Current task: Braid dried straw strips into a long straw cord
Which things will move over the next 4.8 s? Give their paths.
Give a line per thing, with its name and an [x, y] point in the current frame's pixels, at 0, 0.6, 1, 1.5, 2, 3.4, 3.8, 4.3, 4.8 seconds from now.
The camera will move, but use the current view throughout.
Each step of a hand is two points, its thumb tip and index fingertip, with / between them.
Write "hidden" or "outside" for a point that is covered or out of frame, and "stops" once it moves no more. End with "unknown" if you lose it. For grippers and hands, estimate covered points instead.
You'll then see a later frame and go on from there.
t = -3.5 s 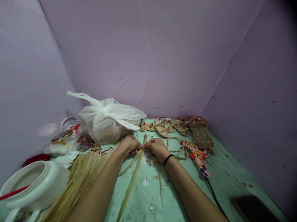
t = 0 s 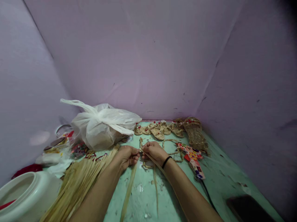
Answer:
left hand: [138, 152]/[139, 153] [140, 151]/[139, 152] [140, 152]/[136, 153] [139, 152]/[137, 152] [138, 152]/[136, 153] [135, 155]/[137, 158] [145, 160]/[144, 158] [140, 155]/[143, 152] [137, 150]/[139, 152]

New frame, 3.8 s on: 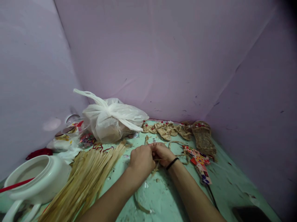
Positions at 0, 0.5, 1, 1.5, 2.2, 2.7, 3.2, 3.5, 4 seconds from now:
braided straw cord with loose ends: [148, 147] [147, 147] [146, 147] [148, 149] [145, 149] [145, 151] [147, 147] [146, 148] [146, 150]
left hand: [152, 158]/[150, 156] [148, 152]/[150, 150] [144, 147]/[146, 149] [144, 152]/[145, 154] [145, 152]/[140, 150] [142, 154]/[142, 154] [154, 161]/[154, 159] [144, 146]/[145, 152] [143, 152]/[142, 154]

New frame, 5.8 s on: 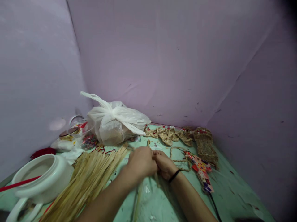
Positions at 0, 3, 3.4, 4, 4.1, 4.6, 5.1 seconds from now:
braided straw cord with loose ends: [149, 147] hidden [149, 157] stops
single dried straw strip: hidden [85, 188] [148, 177] [157, 187] stops
right hand: [150, 159]/[151, 160] [84, 167]/[91, 163] [146, 135]/[147, 134] [158, 161]/[152, 159] [159, 161]/[152, 160] [153, 156]/[155, 161] [154, 162]/[154, 163]

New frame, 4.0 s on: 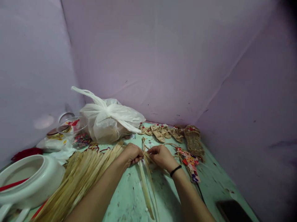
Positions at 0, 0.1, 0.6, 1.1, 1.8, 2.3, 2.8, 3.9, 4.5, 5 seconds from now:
braided straw cord with loose ends: [143, 154] [143, 153] [144, 153] [144, 154] [144, 153] [145, 153] [144, 155] [148, 150] [145, 155] [144, 155]
single dried straw strip: [151, 182] [151, 183] [151, 183] [152, 183] [154, 181] [166, 182] hidden hidden hidden hidden
left hand: [142, 155]/[143, 157] [142, 155]/[143, 157] [143, 156]/[143, 157] [144, 157]/[145, 158] [142, 155]/[145, 158] [144, 155]/[146, 158] [143, 156]/[143, 157] [153, 166]/[152, 164] [144, 157]/[144, 160] [144, 156]/[142, 158]
right hand: [153, 157]/[147, 155] [153, 158]/[147, 157] [148, 153]/[149, 158] [148, 158]/[149, 159] [145, 154]/[148, 155] [146, 156]/[146, 158] [147, 157]/[147, 156] [150, 158]/[151, 157] [147, 158]/[147, 158] [145, 159]/[145, 162]

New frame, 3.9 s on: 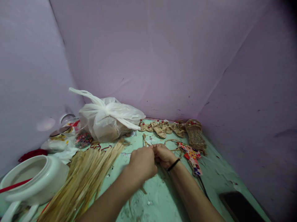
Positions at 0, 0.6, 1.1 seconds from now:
braided straw cord with loose ends: [148, 146] [145, 151] [144, 151]
left hand: [153, 161]/[153, 160] [145, 153]/[144, 156] [144, 152]/[143, 154]
right hand: [151, 154]/[151, 153] [148, 154]/[148, 154] [146, 155]/[146, 158]

